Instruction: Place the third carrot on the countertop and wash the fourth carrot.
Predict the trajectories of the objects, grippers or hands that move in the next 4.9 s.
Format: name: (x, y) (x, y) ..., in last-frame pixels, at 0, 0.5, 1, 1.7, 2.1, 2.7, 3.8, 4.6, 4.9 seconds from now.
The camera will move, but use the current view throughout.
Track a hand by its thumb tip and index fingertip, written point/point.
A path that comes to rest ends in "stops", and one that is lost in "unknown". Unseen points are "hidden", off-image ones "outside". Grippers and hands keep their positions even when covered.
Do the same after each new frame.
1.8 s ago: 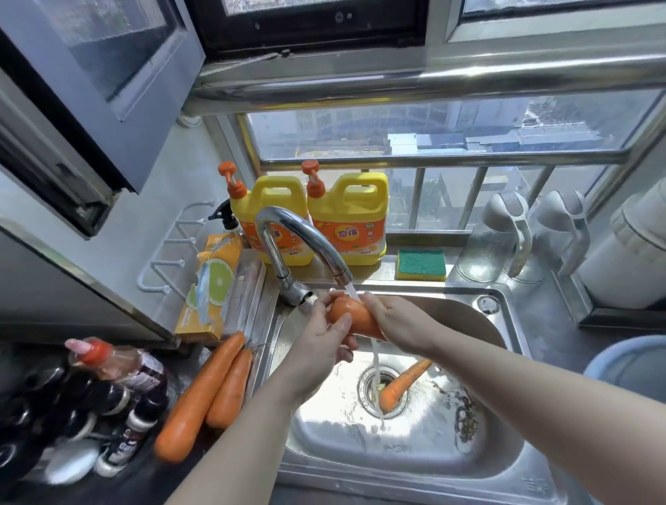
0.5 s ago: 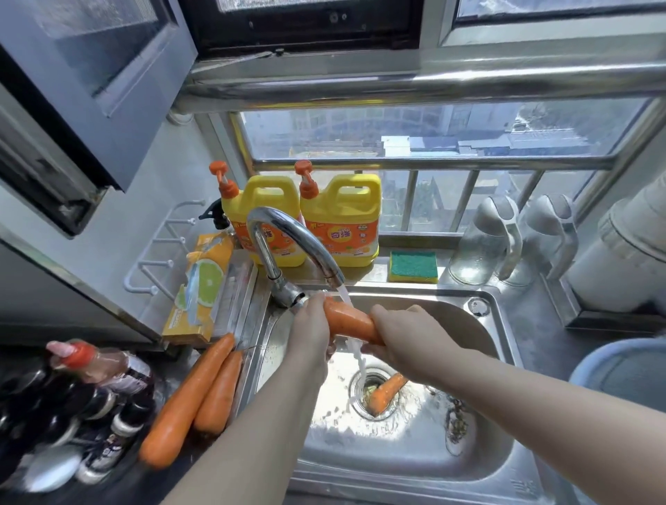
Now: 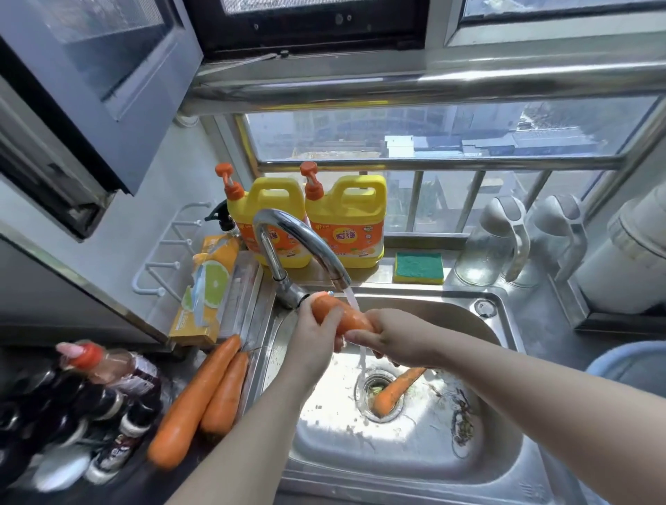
long orange carrot: (352, 320) (357, 315) (345, 311) (342, 321) (352, 319) (352, 320) (355, 307) (350, 326) (354, 334)
left hand: (339, 305)/(332, 293) (344, 303)/(336, 291) (327, 305)/(320, 288) (325, 311)/(321, 315) (349, 325)/(338, 320) (348, 329)/(341, 336) (347, 319)/(339, 311) (335, 327)/(351, 347) (336, 330)/(352, 350)
right hand: (342, 336)/(364, 345) (350, 332)/(371, 335) (349, 304)/(356, 329) (345, 309)/(381, 322) (352, 305)/(371, 320) (345, 319)/(369, 281) (355, 294)/(367, 268) (345, 314)/(342, 321) (356, 300)/(350, 320)

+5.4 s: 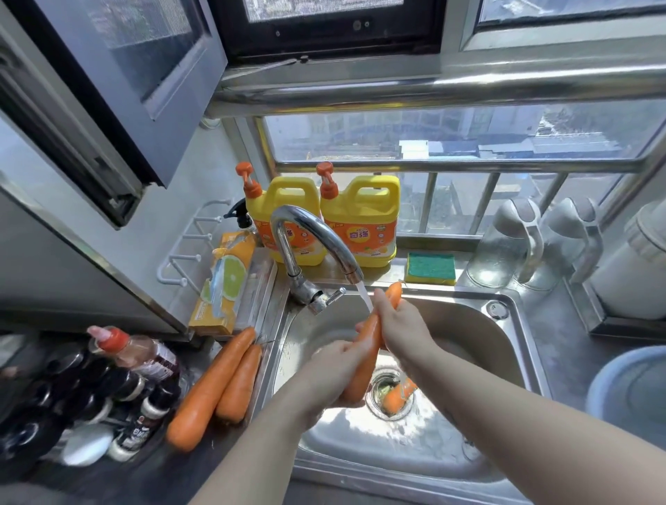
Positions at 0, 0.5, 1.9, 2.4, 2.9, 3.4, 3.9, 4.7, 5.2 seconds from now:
long orange carrot: (368, 344) (359, 348) (364, 361) (356, 356) (353, 360) (347, 361) (354, 341) (357, 302) (356, 310)
left hand: (372, 338)/(373, 355) (363, 353)/(360, 348) (363, 359)/(377, 358) (374, 366)/(357, 344) (354, 361)/(364, 357) (348, 357)/(369, 366) (365, 354)/(356, 332) (365, 328)/(360, 297) (363, 339)/(365, 316)
right hand: (377, 291)/(368, 315) (375, 290)/(368, 304) (380, 294)/(362, 311) (374, 291)/(358, 306) (375, 296)/(358, 311) (372, 296)/(354, 312) (367, 295)/(362, 300) (353, 294)/(354, 294) (346, 319)/(349, 310)

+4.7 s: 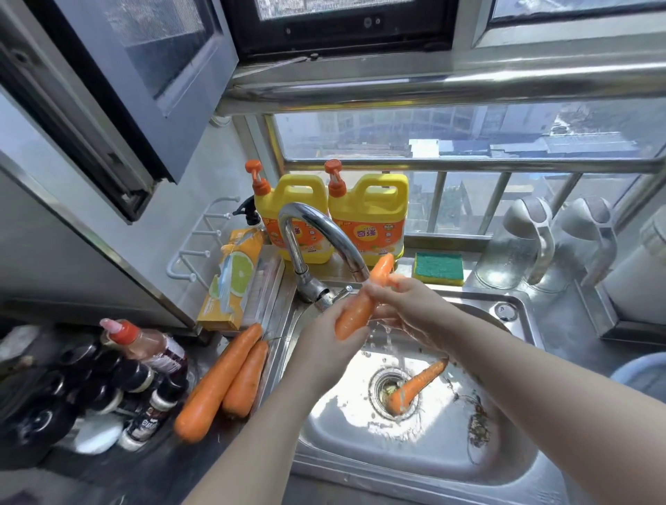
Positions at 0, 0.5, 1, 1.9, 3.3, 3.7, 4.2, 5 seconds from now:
long orange carrot: (363, 301) (362, 309) (357, 349) (343, 349) (365, 315) (397, 304) (402, 298) (406, 325)
left hand: (370, 327)/(366, 296) (368, 338)/(370, 315) (362, 358)/(367, 350) (346, 373)/(347, 344) (341, 324)/(345, 321) (363, 296)/(361, 295) (368, 288)/(362, 286) (382, 312)/(378, 303)
right hand: (359, 292)/(360, 293) (352, 318)/(355, 309) (367, 301)/(361, 312) (363, 287)/(351, 305) (365, 287)/(371, 298) (412, 286)/(416, 302) (417, 285)/(420, 297) (405, 341)/(418, 327)

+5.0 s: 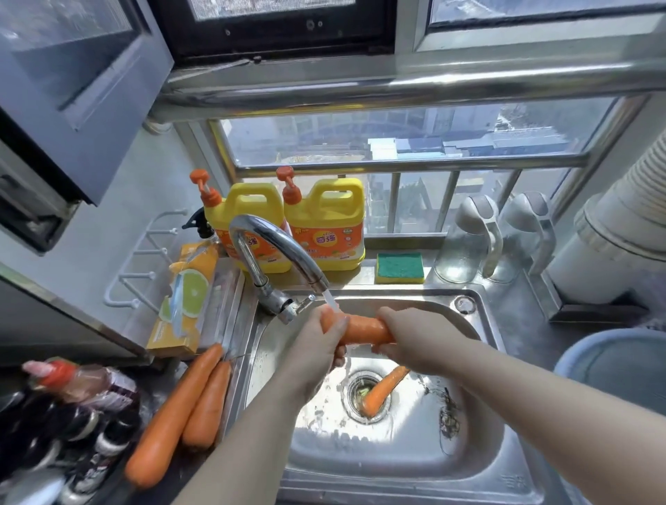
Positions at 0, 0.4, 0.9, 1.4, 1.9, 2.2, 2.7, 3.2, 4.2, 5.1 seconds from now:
long orange carrot: (370, 330) (357, 324) (368, 335) (353, 331) (348, 323) (347, 320) (344, 317) (358, 325) (342, 314) (330, 313)
left hand: (346, 320)/(342, 310) (335, 308)/(328, 301) (327, 315)/(352, 322) (339, 327)/(345, 312) (333, 310)/(342, 303) (336, 304)/(338, 301) (312, 303)/(329, 303) (325, 312)/(329, 304) (331, 327)/(310, 291) (289, 323)/(294, 312)
right hand: (370, 347)/(382, 330) (348, 341)/(371, 334) (372, 362)/(376, 343) (346, 356)/(353, 344) (345, 349)/(352, 339) (344, 347)/(350, 337) (335, 338)/(351, 312) (362, 340)/(374, 333) (359, 323)/(362, 320) (352, 323)/(362, 304)

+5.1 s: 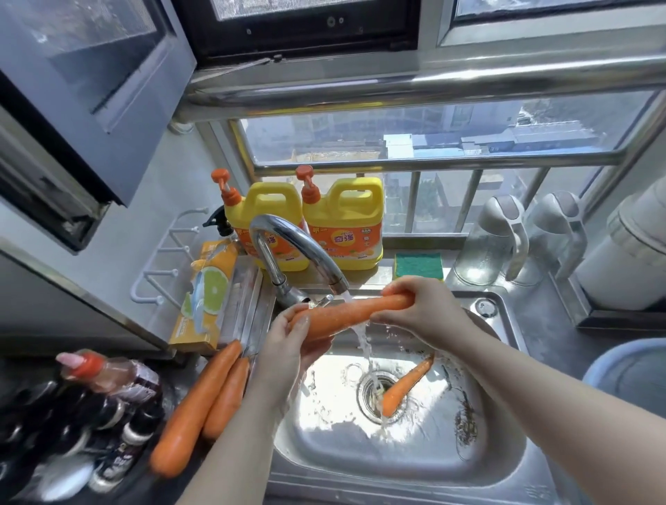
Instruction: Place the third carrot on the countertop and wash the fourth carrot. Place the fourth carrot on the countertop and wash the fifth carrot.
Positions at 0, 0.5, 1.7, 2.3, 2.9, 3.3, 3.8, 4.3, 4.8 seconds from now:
long orange carrot: (349, 313) (299, 335) (352, 320) (194, 381) (214, 453) (218, 463) stops
left hand: (308, 322)/(312, 311) (263, 356)/(263, 338) (320, 316)/(312, 302) (184, 376)/(166, 369) (183, 493)/(180, 486) (184, 485)/(178, 479) (218, 494)/(210, 475) (334, 435)/(343, 421) (327, 418)/(334, 406)
right hand: (371, 325)/(381, 306) (339, 310)/(334, 315) (394, 313)/(387, 319) (331, 356)/(326, 364) (322, 388)/(306, 386) (278, 429)/(269, 412) (276, 431)/(260, 417) (417, 427)/(412, 419) (399, 405)/(390, 398)

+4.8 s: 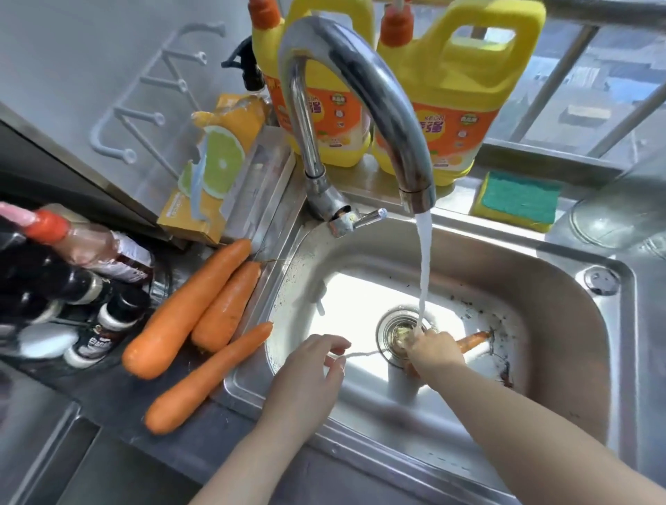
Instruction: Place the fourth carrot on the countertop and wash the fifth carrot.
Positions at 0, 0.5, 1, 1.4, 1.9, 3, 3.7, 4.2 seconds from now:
orange carrot with thin root: (454, 349) (422, 382) (509, 358) (444, 355) (451, 375) (458, 359) (508, 357) (524, 337)
left hand: (339, 357)/(351, 346) (365, 350)/(371, 331) (446, 303)/(451, 254) (423, 303)/(422, 266) (430, 304)/(427, 270) (429, 287)/(407, 238) (391, 234)/(424, 246) (405, 228)/(426, 232)
right hand: (422, 352)/(413, 341) (398, 346)/(397, 325) (412, 239)/(430, 270) (395, 265)/(395, 252) (406, 238)/(404, 255) (398, 243)/(390, 232) (417, 316)/(431, 326) (424, 303)/(445, 302)

